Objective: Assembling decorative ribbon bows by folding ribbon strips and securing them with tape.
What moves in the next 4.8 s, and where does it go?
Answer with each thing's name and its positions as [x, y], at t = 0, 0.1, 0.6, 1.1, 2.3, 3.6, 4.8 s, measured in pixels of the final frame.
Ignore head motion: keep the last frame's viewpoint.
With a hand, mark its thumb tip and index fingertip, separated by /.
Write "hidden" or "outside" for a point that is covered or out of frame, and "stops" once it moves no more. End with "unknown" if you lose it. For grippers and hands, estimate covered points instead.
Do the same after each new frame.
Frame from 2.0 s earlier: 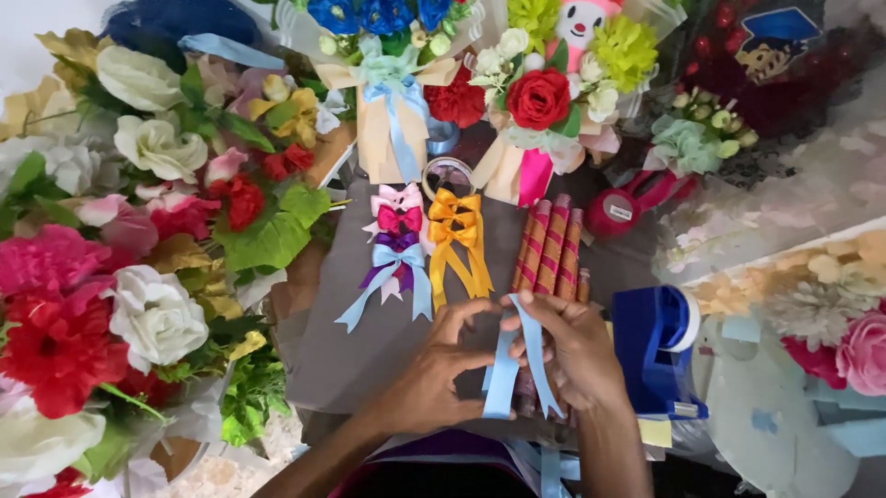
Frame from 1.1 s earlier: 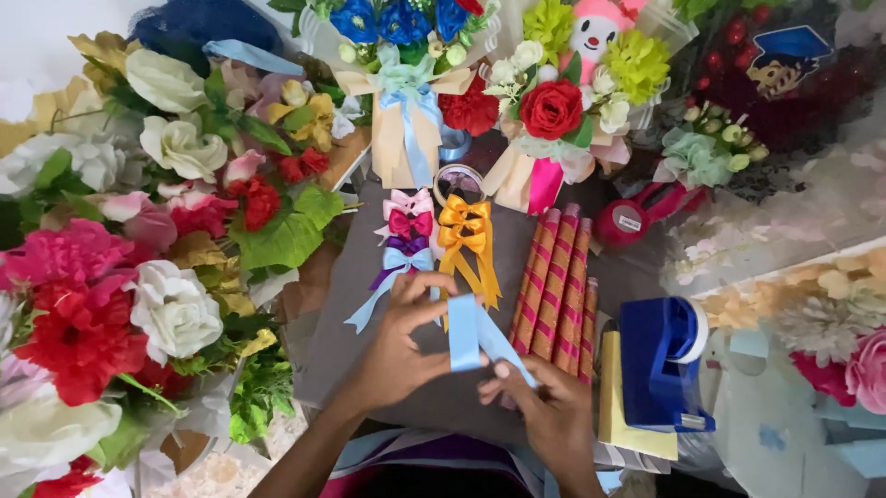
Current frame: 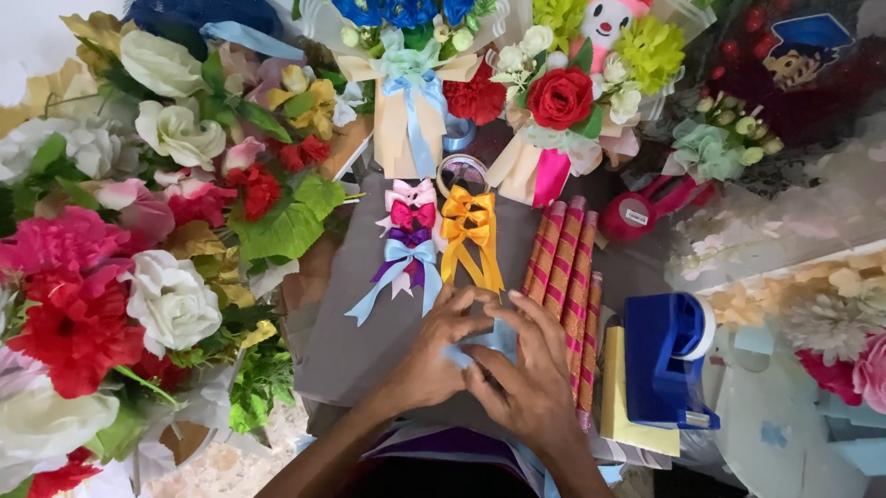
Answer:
light blue satin ribbon (tied into a bow): [487, 342] [495, 340] [494, 346] [505, 359] [513, 363] [503, 381] [505, 362]
left hand: [492, 345]/[504, 343] [507, 364]/[506, 342] [513, 377]/[516, 321] [527, 392]/[534, 333] [524, 393]/[528, 352] [519, 408]/[523, 378] [513, 382]/[513, 361]
right hand: [470, 354]/[467, 349] [450, 380]/[470, 352] [553, 367]/[544, 338] [508, 373]/[487, 344] [519, 349]/[519, 355] [508, 373]/[510, 398] [503, 386]/[508, 375]

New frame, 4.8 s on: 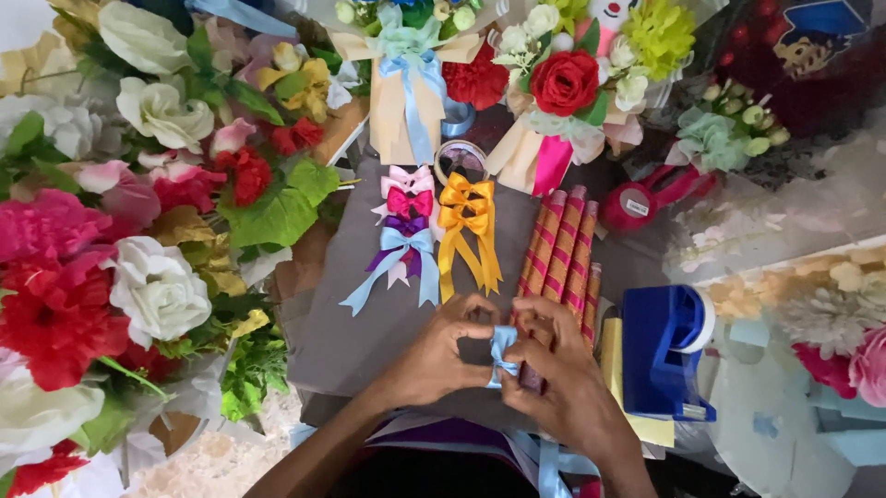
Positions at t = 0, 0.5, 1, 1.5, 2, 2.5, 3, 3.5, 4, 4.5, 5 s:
light blue satin ribbon (tied into a bow): [503, 356] [490, 344] [483, 335] [486, 333] [485, 344] [484, 348] [487, 340] [482, 346] [479, 351] [481, 342] [479, 351]
left hand: [510, 375]/[511, 354] [504, 367]/[505, 334] [493, 353]/[494, 309] [499, 353]/[499, 312] [494, 360]/[497, 327] [492, 362]/[501, 327] [494, 355]/[503, 317] [496, 374]/[501, 315] [493, 380]/[500, 322] [489, 359]/[494, 318] [494, 374]/[500, 333]
right hand: [500, 380]/[506, 369] [506, 362]/[502, 332] [513, 348]/[506, 344] [524, 331]/[513, 346] [523, 347]/[521, 323] [503, 353]/[499, 372] [498, 360]/[500, 373] [508, 356]/[507, 376] [493, 356]/[492, 375] [499, 370]/[494, 374] [503, 343]/[498, 332]

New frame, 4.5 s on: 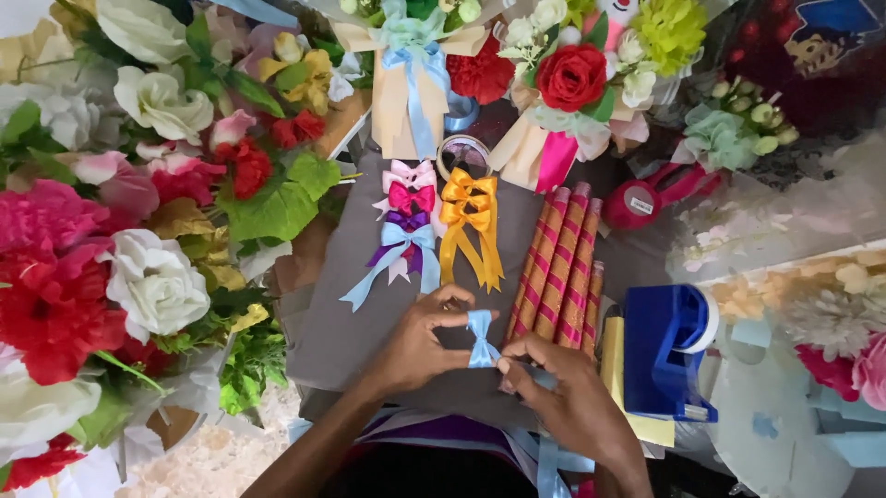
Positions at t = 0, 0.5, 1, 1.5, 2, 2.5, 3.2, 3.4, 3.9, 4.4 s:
light blue satin ribbon (tied into a bow): [482, 339] [480, 348] [476, 347] [466, 350] [463, 343] [479, 353] [491, 347] [479, 327] [470, 315] [505, 337]
left hand: [490, 356]/[495, 314] [495, 371]/[502, 330] [488, 371]/[496, 324] [473, 375]/[486, 340] [468, 362]/[457, 320] [482, 375]/[477, 321] [494, 347]/[460, 373] [473, 325]/[478, 335] [472, 307]/[461, 336] [498, 338]/[494, 354]
right hand: [501, 367]/[495, 371] [504, 340]/[500, 329] [491, 343]/[491, 337] [481, 348]/[482, 348] [501, 356]/[505, 362] [502, 343]/[494, 329] [495, 335]/[496, 325] [503, 339]/[500, 319] [491, 348]/[486, 331] [524, 331]/[517, 330]

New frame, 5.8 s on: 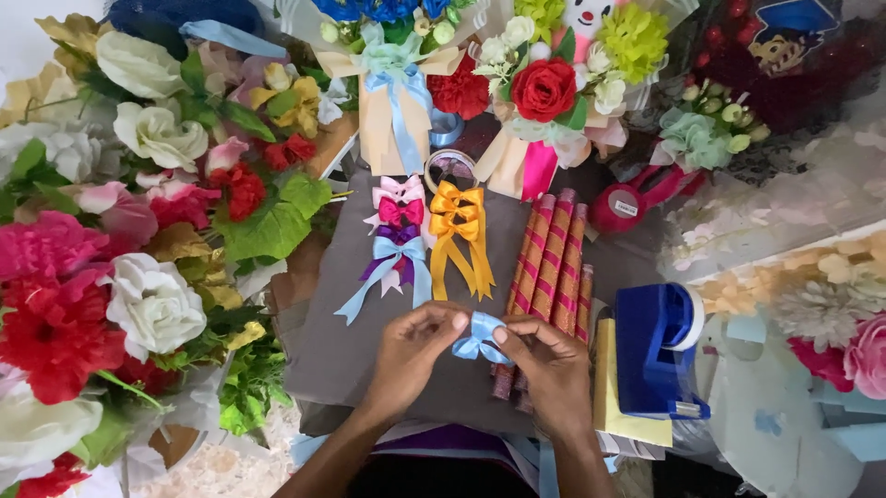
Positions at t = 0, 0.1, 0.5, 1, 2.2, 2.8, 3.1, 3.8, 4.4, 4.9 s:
light blue satin ribbon (tied into a bow): [480, 339] [486, 340] [484, 343] [485, 346] [462, 304] [461, 261] [462, 259] [452, 260] stops
pale pink satin ribbon strip: hidden hidden hidden hidden hidden hidden hidden hidden [419, 461] [467, 417]
left hand: [464, 319]/[471, 325] [469, 355]/[460, 335] [470, 371]/[464, 363] [479, 374]/[474, 368] [452, 298]/[457, 297] [460, 245]/[458, 236] [462, 246]/[461, 237] [397, 480]/[400, 452] [430, 476]/[401, 480] [421, 433]/[422, 449]
right hand: [496, 335]/[493, 330] [500, 333]/[498, 325] [495, 330]/[493, 331] [497, 330]/[495, 333] [485, 336]/[490, 313] [458, 427]/[454, 402] [449, 443]/[448, 426] [435, 439]/[424, 419] [430, 471]/[423, 454] [522, 420]/[521, 396]

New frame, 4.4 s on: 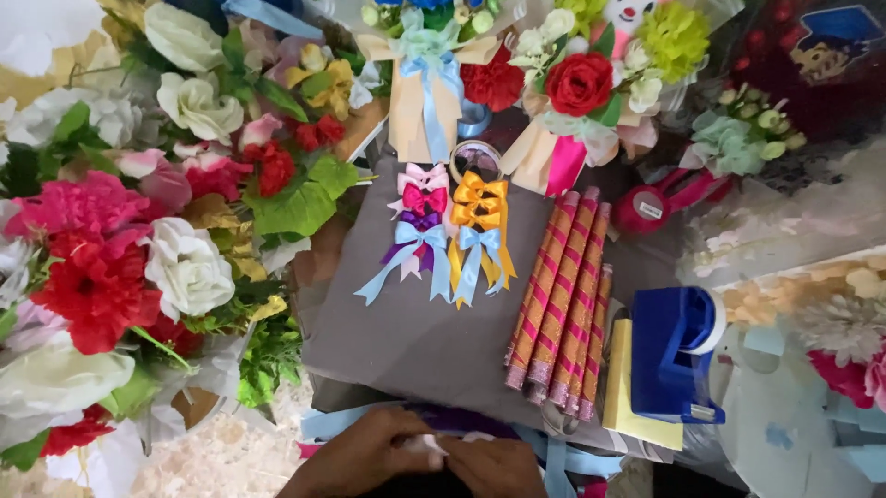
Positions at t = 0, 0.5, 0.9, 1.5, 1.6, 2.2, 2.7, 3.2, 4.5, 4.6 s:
pale pink satin ribbon strip: [432, 444] [483, 404] [506, 362] [517, 377] [518, 375] [501, 352] [505, 344] [512, 350] [548, 371] [531, 394]
left hand: [442, 459]/[414, 460] [439, 415]/[438, 431] [429, 399]/[424, 421] [517, 409]/[537, 417] [522, 405]/[540, 421] [517, 337]/[527, 316] [515, 319]/[531, 313] [519, 331]/[532, 334] [495, 396]/[496, 420] [473, 370]/[471, 394]
right hand: [442, 454]/[436, 437] [536, 411]/[536, 388] [581, 370]/[588, 357] [517, 363]/[520, 338] [516, 362]/[519, 332] [498, 357]/[498, 361] [520, 385]/[501, 347] [518, 353]/[512, 346] [599, 382]/[553, 406] [628, 403]/[571, 390]

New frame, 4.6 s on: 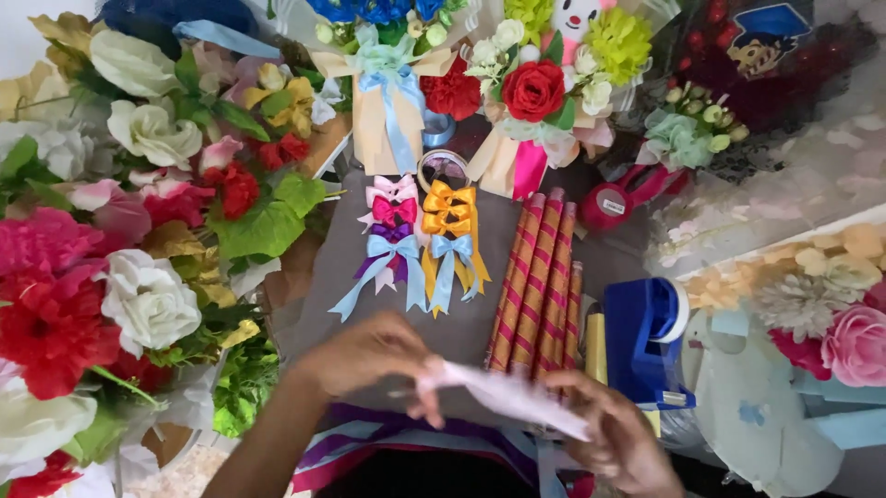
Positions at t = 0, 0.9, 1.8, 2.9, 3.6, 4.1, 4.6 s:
pale pink satin ribbon strip: [507, 396] [521, 388] [485, 330] [485, 331] [482, 363] [508, 394] [509, 379]
left hand: [446, 377]/[446, 402] [413, 286]/[415, 316] [496, 303]/[509, 271] [495, 293]/[500, 241] [502, 310]/[519, 294] [514, 412]/[537, 406] [497, 389]/[521, 422]
right hand: [601, 396]/[547, 388] outside/[652, 483] [471, 358]/[462, 358] [476, 368]/[484, 389] [468, 409]/[488, 429] [503, 402]/[500, 356] [520, 374]/[538, 363]

